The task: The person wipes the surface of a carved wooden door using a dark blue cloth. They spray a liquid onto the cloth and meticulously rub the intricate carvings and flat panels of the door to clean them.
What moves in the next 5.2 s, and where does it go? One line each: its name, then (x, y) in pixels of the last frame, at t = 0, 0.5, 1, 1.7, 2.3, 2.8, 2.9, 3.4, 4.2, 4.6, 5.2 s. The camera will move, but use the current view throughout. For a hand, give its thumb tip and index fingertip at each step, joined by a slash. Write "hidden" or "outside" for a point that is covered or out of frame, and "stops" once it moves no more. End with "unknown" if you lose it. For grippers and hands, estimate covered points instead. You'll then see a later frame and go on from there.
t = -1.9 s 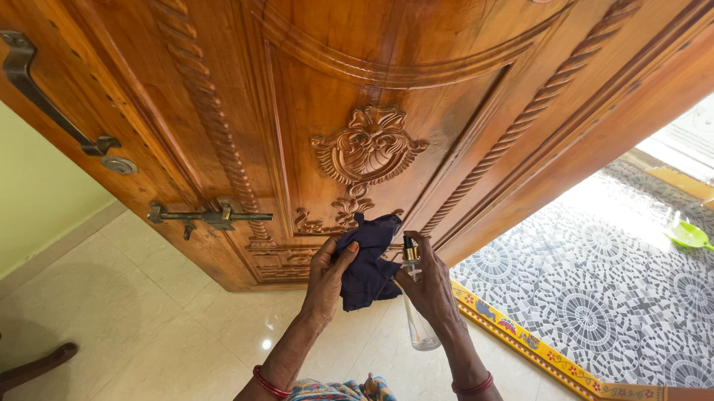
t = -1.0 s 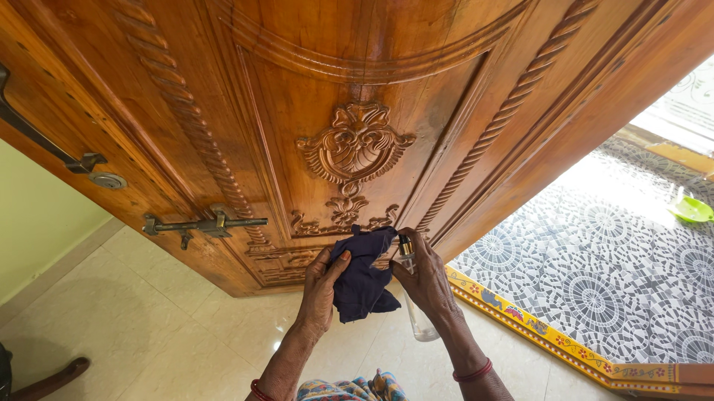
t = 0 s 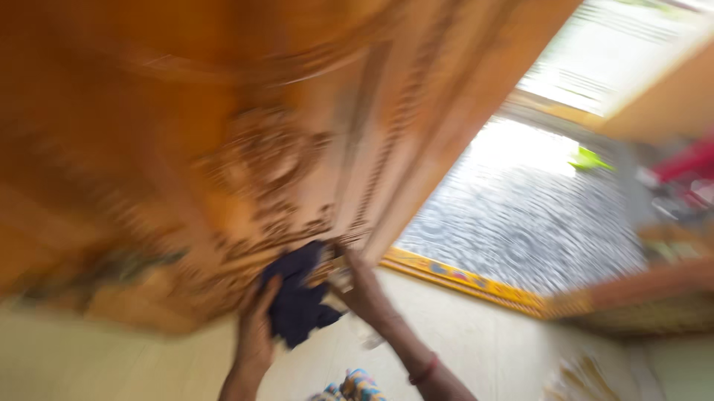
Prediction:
dark blue cloth: (296, 292) (296, 283) (321, 305) outside outside outside outside outside (424, 187) (262, 77) outside
clear spray bottle: (355, 303) hidden hidden (408, 367) (445, 280) (420, 294) (420, 294) (420, 294) hidden hidden hidden
left hand: (274, 282)/(280, 263) (273, 248)/(265, 239) (304, 293)/(302, 277) outside outside outside outside outside (3, 230)/outside outside (31, 36)/outside
right hand: (325, 282)/(334, 240) (343, 299)/(344, 252) (351, 316)/(351, 274) (399, 364)/(413, 350) (434, 279)/(453, 279) (410, 319)/(443, 315) (400, 354)/(414, 343) outside (402, 207)/(459, 177) (221, 115)/(270, 50) (271, 8)/outside

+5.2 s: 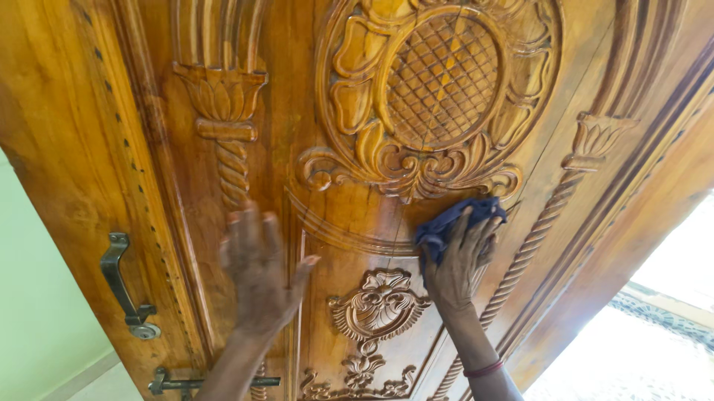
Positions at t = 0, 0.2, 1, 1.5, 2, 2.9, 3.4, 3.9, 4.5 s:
dark blue cloth: (457, 226) (469, 216) (429, 175) (394, 186) (390, 192) (427, 199) (448, 186) (453, 196) (465, 178)
left hand: (310, 260)/(263, 220) (361, 222)/(334, 177) (366, 230)/(339, 177) (362, 235)/(338, 178) (363, 238)/(338, 179) stops
right hand: (422, 241)/(473, 210) (436, 228)/(493, 195) (387, 199)/(433, 149) (383, 191)/(386, 169) (388, 192)/(388, 174) (430, 197)/(435, 172) (459, 184)/(465, 157) (470, 188)/(469, 160) (480, 175)/(484, 143)

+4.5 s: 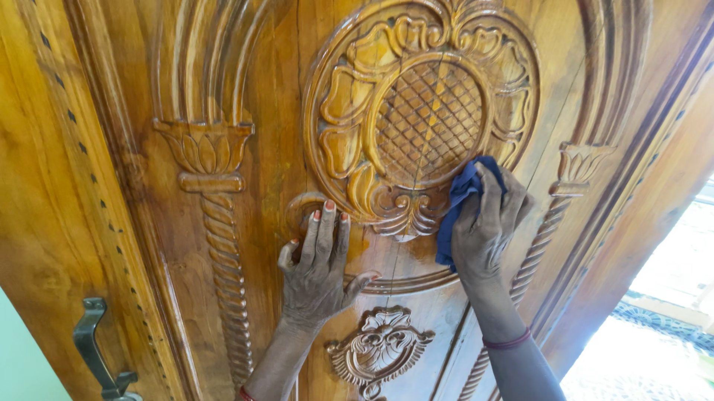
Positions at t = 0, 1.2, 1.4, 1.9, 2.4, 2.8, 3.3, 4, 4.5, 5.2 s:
dark blue cloth: (466, 203) (498, 143) (486, 112) (415, 101) (364, 141) (332, 173) (326, 178) (363, 220) (376, 242) (394, 233)
left hand: (376, 271)/(340, 215) (380, 270)/(344, 217) (379, 270)/(343, 216) (378, 271)/(344, 217) (376, 274)/(342, 219) (376, 274)/(339, 218) (373, 279)/(338, 221) (372, 280)/(340, 222) (409, 294)/(387, 246) (394, 243)/(388, 208)
right hand: (480, 199)/(480, 169) (514, 109)/(523, 64) (497, 74)/(503, 24) (411, 68)/(395, 12) (357, 131)/(329, 91) (332, 164)/(307, 140) (331, 170)/(301, 140) (360, 221)/(338, 197) (379, 242)/(369, 201) (416, 199)/(435, 148)

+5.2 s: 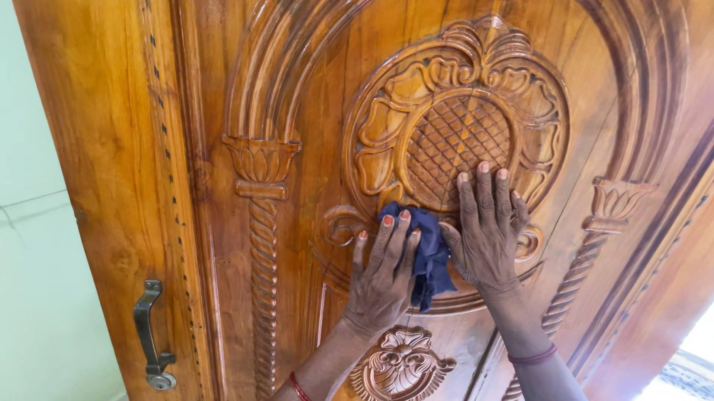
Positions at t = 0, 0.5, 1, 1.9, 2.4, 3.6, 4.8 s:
dark blue cloth: (417, 252) (421, 265) (414, 265) (410, 306) (400, 296) (401, 294) (410, 297)
left hand: (417, 261)/(414, 227) (415, 265)/(418, 233) (404, 289)/(416, 255) (392, 224)/(381, 221) (405, 228)/(405, 201) (404, 207)/(405, 197) (416, 211)/(416, 202)

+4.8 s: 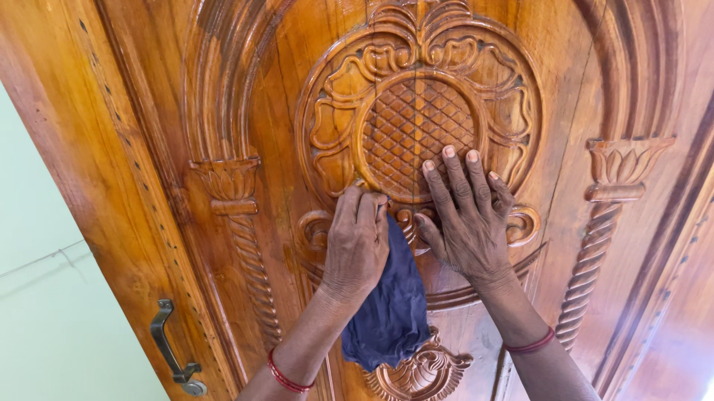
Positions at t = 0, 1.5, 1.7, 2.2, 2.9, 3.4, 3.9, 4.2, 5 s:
dark blue cloth: (386, 295) (335, 260) (342, 256) (332, 257) (330, 230) (333, 235) (329, 214) (325, 216) (342, 181)
left hand: (381, 205)/(379, 196) (310, 157)/(306, 149) (308, 161)/(307, 151) (305, 151)/(303, 145) (303, 137)/(298, 118) (301, 140)/(300, 125) (304, 109)/(305, 82) (306, 109)/(310, 77) (332, 72)/(350, 47)

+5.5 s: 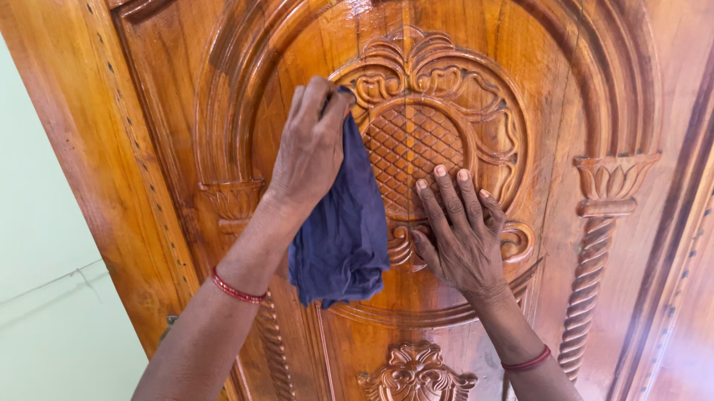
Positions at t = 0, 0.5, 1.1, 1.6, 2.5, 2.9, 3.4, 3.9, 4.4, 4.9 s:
dark blue cloth: (341, 214) (353, 265) (352, 323) (364, 315) (374, 322) (371, 328) (375, 327) (370, 333) (367, 342) (376, 330)
left hand: (347, 110)/(348, 99) (349, 176)/(349, 160) (358, 251)/(357, 238) (363, 243)/(364, 223) (371, 240)/(370, 228) (371, 242)/(369, 232) (372, 241)/(370, 225) (368, 243)/(368, 233) (364, 253)/(363, 241) (375, 243)/(370, 229)
right hand: (412, 229)/(424, 183) (411, 233)/(431, 185) (411, 239)/(433, 193) (411, 242)/(432, 195) stops

